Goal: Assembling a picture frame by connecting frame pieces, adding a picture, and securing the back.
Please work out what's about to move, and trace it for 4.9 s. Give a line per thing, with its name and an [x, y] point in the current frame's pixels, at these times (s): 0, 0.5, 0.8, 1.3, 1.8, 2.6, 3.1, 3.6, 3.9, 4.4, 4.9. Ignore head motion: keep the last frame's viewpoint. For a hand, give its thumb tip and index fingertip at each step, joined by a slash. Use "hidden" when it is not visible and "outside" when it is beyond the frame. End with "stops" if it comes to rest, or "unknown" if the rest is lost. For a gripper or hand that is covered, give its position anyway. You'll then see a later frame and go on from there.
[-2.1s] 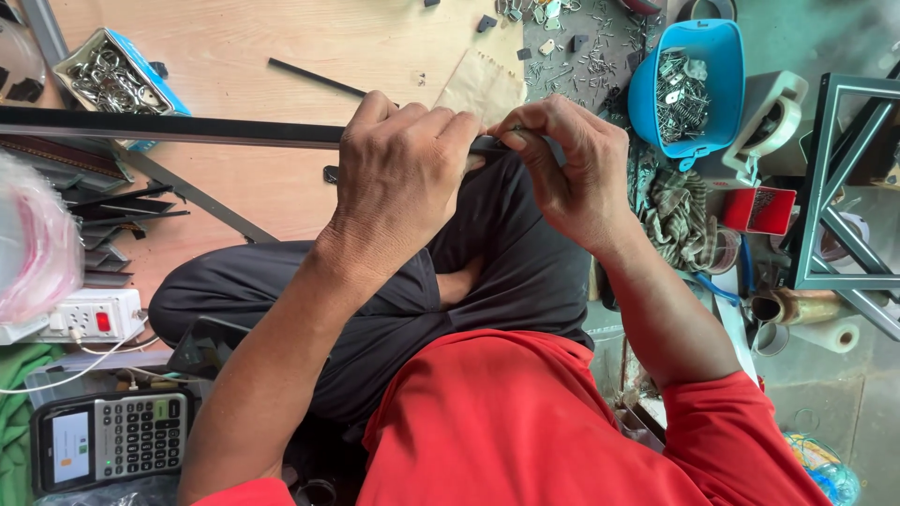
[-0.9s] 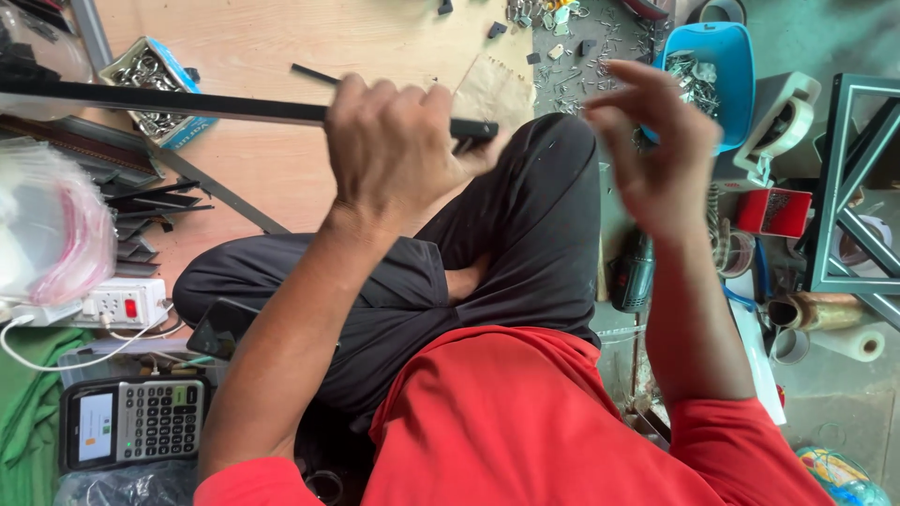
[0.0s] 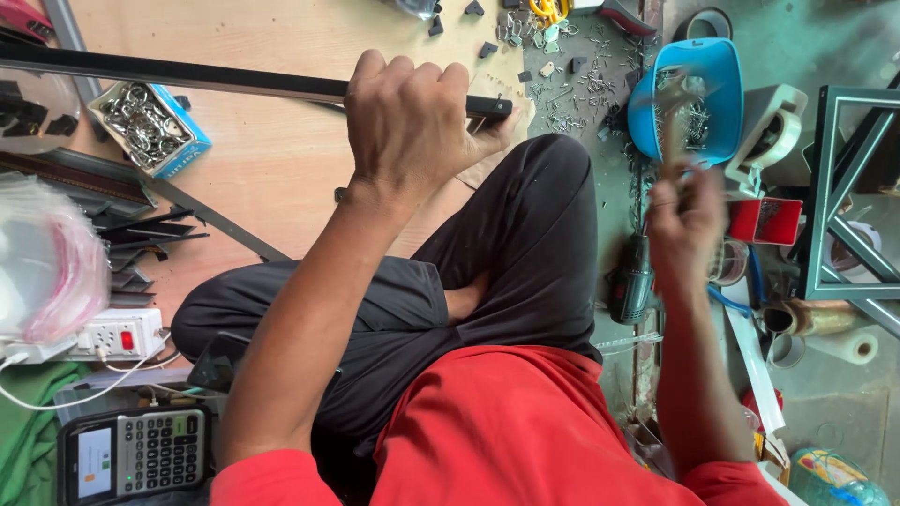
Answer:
L-shaped black frame section: [239, 80] [252, 87] [261, 86] [265, 89] [266, 82] [255, 78] [260, 81] [261, 78] [253, 78] stops
wooden-handled hammer: [674, 129] [645, 111] [627, 114] [601, 123] [626, 123] [610, 122] [628, 118] [636, 123] [617, 117] [624, 124] [624, 121]
right hand: [654, 187]/[669, 169] [706, 154]/[725, 111] [696, 161]/[699, 111] [673, 136]/[647, 107] [650, 157]/[627, 121] [641, 155]/[624, 118] [653, 164]/[645, 121] [631, 166]/[619, 123] [652, 170]/[642, 119] [646, 174]/[636, 126] [621, 169]/[611, 121]

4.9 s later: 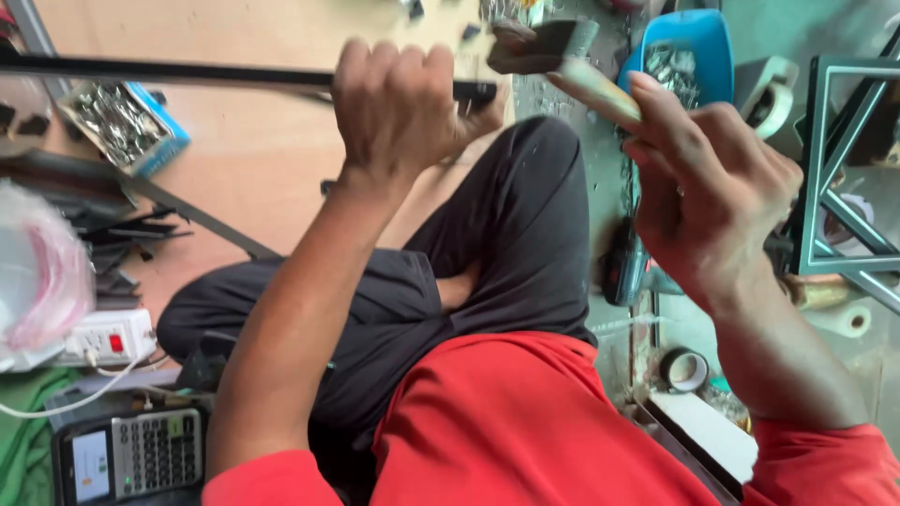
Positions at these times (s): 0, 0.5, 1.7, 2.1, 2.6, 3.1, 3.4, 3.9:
L-shaped black frame section: [225, 74] [226, 86] [260, 108] stops
wooden-handled hammer: [602, 96] [573, 106] [631, 212] [623, 227] hidden hidden hidden hidden
bundle of clear plastic bags: [42, 270] [42, 270] [42, 270] outside outside outside stops
left hand: [510, 111]/[421, 108] [510, 112]/[426, 107] [165, 90]/[139, 85] [161, 294]/[34, 284] outside [126, 249]/[128, 220] [142, 242]/[155, 230] [453, 171]/[458, 159]
right hand: [603, 145]/[588, 96] [613, 147]/[598, 102] [631, 235]/[640, 215] [619, 233]/[629, 210] [620, 230]/[636, 204] [625, 225]/[634, 203] [630, 218]/[641, 195] [583, 157]/[555, 153]

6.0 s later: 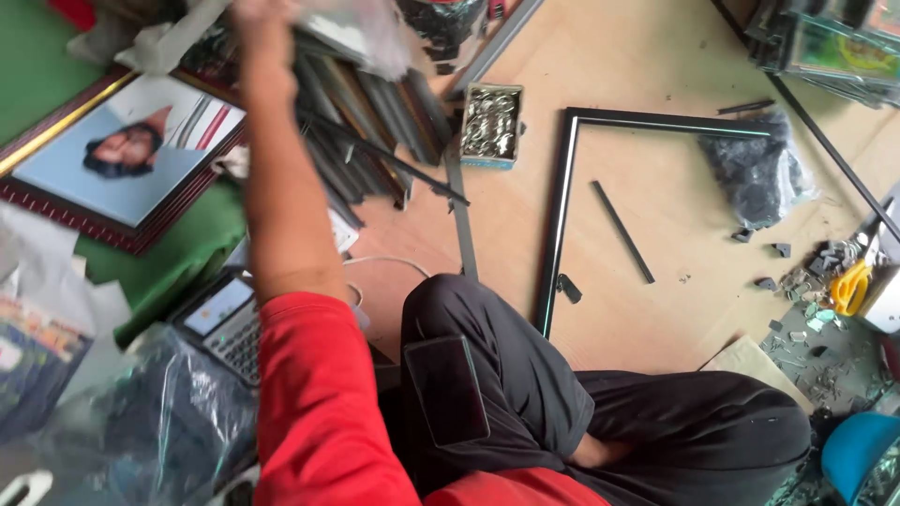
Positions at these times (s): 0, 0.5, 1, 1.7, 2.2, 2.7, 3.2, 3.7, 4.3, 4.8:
small blue box of metal hangers: [491, 125] [491, 125] [491, 125] [568, 164] [548, 149] [618, 147] stops
bundle of clear plastic bags: [316, 25] [349, 91] stops
long thin black strip: [823, 141] [823, 141] [823, 141] [823, 141] [823, 141] outside [874, 394] [813, 389] outside outside
colourful Hanuman picture: hidden outside outside outside outside outside outside outside outside [703, 392]
left hand: [272, 7]/[265, 1] [364, 147]/[330, 148] [388, 163]/[353, 153] [556, 165]/[564, 129] [546, 180]/[552, 122] [605, 105]/[600, 94] [809, 64]/[792, 64] [865, 48]/[843, 58] [797, 80]/[785, 81] [674, 273]/[679, 266]

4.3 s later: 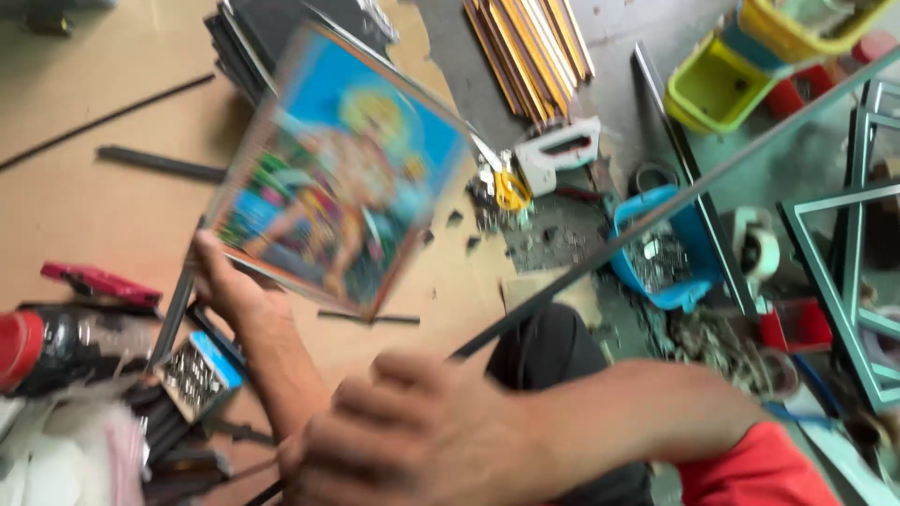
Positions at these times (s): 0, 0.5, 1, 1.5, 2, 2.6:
long thin black strip: [598, 257] [578, 323] [562, 320] [564, 312] [562, 309] [550, 336]
colourful Hanuman picture: [342, 171] [460, 381] [453, 372] [456, 371] [461, 371] [455, 410]
left hand: [208, 231]/[215, 227] [364, 335]/[367, 323] [345, 346]/[353, 345] [357, 340]/[359, 344] [367, 345]/[368, 349] [353, 385]/[338, 388]
right hand: [362, 455]/[331, 434] [596, 321]/[596, 320] [580, 316]/[582, 312] [557, 313]/[564, 310] [540, 313]/[553, 307] [532, 345]/[541, 338]

